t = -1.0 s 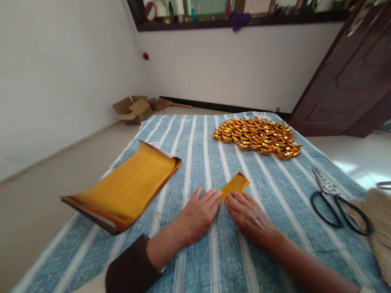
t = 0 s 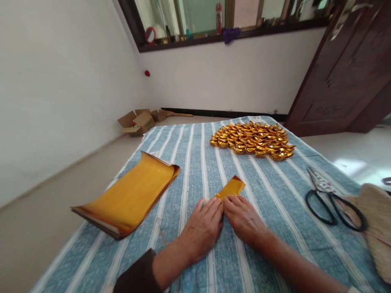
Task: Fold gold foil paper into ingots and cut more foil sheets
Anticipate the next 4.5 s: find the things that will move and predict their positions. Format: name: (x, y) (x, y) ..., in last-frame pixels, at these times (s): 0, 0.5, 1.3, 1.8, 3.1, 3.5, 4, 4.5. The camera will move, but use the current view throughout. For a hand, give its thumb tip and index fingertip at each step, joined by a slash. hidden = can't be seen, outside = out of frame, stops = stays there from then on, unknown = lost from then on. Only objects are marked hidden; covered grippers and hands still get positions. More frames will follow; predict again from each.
small folded gold foil piece: (230, 190) (229, 190) (230, 193) (227, 198) (217, 214) (218, 211) (214, 209) (214, 210)
left hand: (220, 222)/(225, 207) (223, 229)/(224, 207) (223, 226)/(223, 207) (219, 221)/(223, 207) (220, 198)/(228, 199) (220, 195)/(226, 192) (200, 230)/(211, 222) (202, 230)/(210, 222)
right hand: (224, 212)/(220, 208) (227, 211)/(225, 209) (227, 211)/(227, 216) (237, 193)/(235, 195) (232, 199)/(225, 198) (229, 202)/(225, 205) (226, 205)/(226, 208) (221, 214)/(223, 210)

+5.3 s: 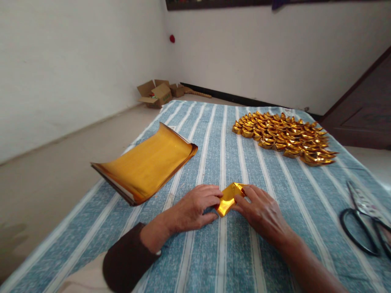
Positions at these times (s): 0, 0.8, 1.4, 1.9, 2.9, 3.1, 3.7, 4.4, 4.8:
small folded gold foil piece: (229, 198) (230, 194) (232, 190) (234, 190) (240, 236) (236, 247) (240, 256) (238, 244) (229, 237)
left hand: (218, 215)/(224, 209) (220, 203)/(223, 205) (222, 197)/(226, 196) (221, 195)/(224, 190) (228, 207)/(229, 189) (237, 226)/(236, 205) (253, 227)/(252, 224) (256, 218)/(252, 221) (250, 211)/(245, 212)
right hand: (233, 206)/(236, 200) (234, 203)/(236, 199) (232, 203)/(231, 198) (237, 206)/(224, 194) (234, 213)/(230, 221) (238, 220)/(230, 225) (251, 218)/(245, 215) (255, 211)/(251, 212) (335, 208)/(330, 205)

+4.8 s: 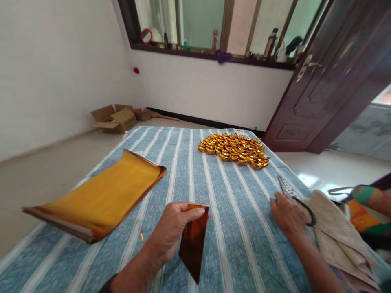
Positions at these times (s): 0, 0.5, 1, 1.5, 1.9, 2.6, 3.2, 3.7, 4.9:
small folded gold foil piece: (194, 240) (180, 253) (182, 258) (183, 269) (184, 270) stops
black-handled scissors: (291, 197) (288, 197) (272, 218) (242, 256) (243, 259) stops
left hand: (208, 212)/(207, 217) (200, 224)/(200, 226) (202, 230)/(204, 231) (206, 237)/(209, 238) (208, 237)/(209, 239) (207, 240)/(209, 240) stops
right hand: (272, 198)/(272, 198) (286, 205)/(289, 200) unknown

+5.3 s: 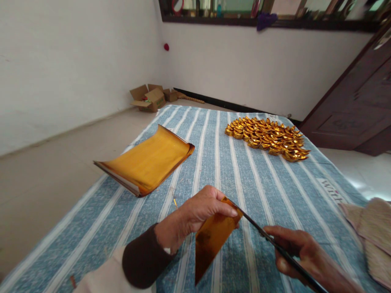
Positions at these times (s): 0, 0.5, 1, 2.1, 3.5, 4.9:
small folded gold foil piece: (213, 235) (213, 235) (215, 214) (197, 145) (232, 191) (231, 190)
black-handled scissors: (272, 242) (272, 242) (321, 207) (338, 212) stops
left hand: (237, 217)/(236, 217) (238, 216)/(236, 217) (232, 194)/(231, 197) (206, 126)/(205, 126) (222, 201)/(222, 208) (214, 195)/(213, 201)
right hand: (268, 263)/(264, 259) (272, 264)/(258, 251) (316, 207)/(321, 206) (199, 225)/(194, 208) (231, 207)/(229, 210) (229, 197)/(228, 202)

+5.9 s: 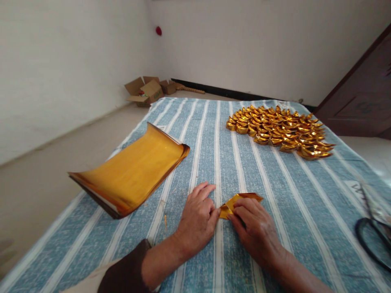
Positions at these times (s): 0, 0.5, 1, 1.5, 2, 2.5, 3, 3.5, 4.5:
left hand: (215, 208)/(214, 216) (215, 207)/(213, 217) (215, 207)/(214, 217) (214, 208)/(214, 217) (214, 207)/(214, 217) (214, 207)/(214, 217) (213, 207)/(214, 218) (214, 207)/(213, 217) (211, 212)/(203, 213)
right hand: (233, 211)/(231, 217) (230, 214)/(225, 212) (230, 216)/(224, 210) (230, 216)/(224, 213) stops

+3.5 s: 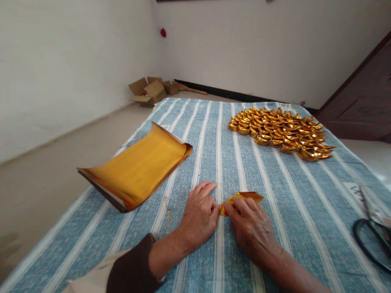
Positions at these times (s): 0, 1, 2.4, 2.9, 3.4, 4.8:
left hand: (215, 205)/(214, 214) (213, 210)/(205, 210) (218, 214)/(227, 207) (220, 213)/(227, 207) (220, 212)/(228, 207) (221, 213)/(230, 209)
right hand: (231, 213)/(226, 210) (231, 212)/(227, 211) (234, 208)/(228, 210) (234, 216)/(226, 213) (232, 224)/(226, 217) (245, 229)/(234, 221)

